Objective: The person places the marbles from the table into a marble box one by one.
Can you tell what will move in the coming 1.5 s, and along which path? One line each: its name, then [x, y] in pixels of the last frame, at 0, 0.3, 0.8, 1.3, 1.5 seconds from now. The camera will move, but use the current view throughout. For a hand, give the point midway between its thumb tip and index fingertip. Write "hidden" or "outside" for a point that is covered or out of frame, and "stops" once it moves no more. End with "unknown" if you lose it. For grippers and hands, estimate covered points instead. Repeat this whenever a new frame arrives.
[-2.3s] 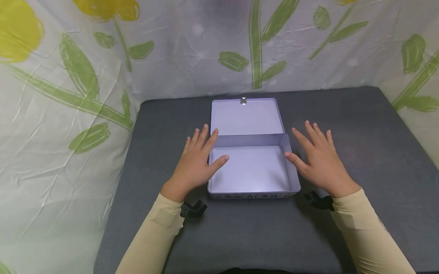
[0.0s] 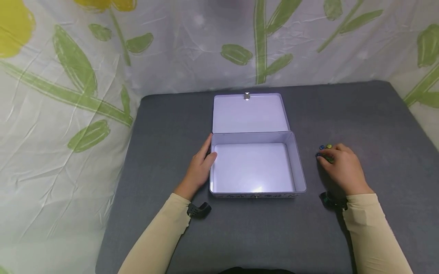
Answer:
blue marble: [318, 155] [317, 155] [317, 142] [292, 124] [288, 120]
right hand: [315, 156] [315, 156] [313, 145] [291, 128] [283, 122]

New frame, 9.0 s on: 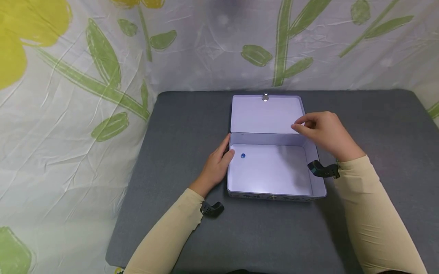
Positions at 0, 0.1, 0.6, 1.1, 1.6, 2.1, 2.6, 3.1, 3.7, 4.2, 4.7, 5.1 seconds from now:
blue marble: [293, 126] [288, 125] [269, 126] [258, 132] [250, 143] [247, 152] [247, 156] [245, 157] [253, 165] stops
right hand: [289, 128] [284, 128] [265, 129] [253, 134] [246, 146] [244, 155] [243, 157] [243, 154] [245, 151] [245, 148] [251, 145] [263, 140]

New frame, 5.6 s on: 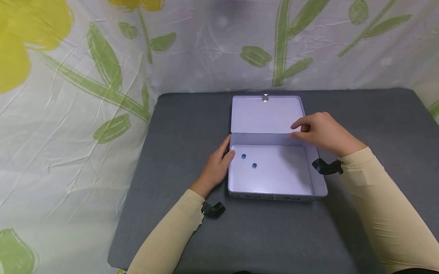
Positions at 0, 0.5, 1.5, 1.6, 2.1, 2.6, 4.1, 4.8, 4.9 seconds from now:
blue marble: hidden hidden hidden hidden [347, 160] [349, 158] [319, 131] [293, 130] [289, 130]
right hand: [288, 134] [311, 135] [339, 157] [341, 158] [344, 162] [344, 159] [314, 134] [290, 133] [286, 133]

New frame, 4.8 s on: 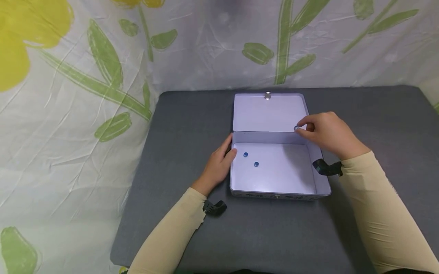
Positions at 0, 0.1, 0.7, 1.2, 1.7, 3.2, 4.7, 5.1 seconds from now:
blue marble: [296, 128] [292, 128] [274, 129] [261, 133] [253, 142] [250, 156] stops
right hand: [293, 131] [289, 131] [271, 132] [258, 136] [251, 146] [246, 158] [251, 142] [260, 141]

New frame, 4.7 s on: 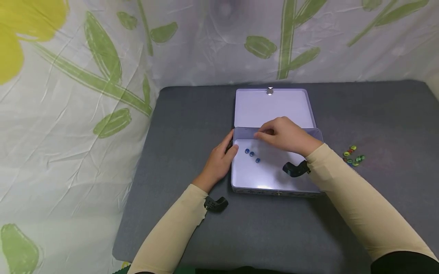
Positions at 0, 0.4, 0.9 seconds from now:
right hand: [252, 139] [262, 138] [286, 138]

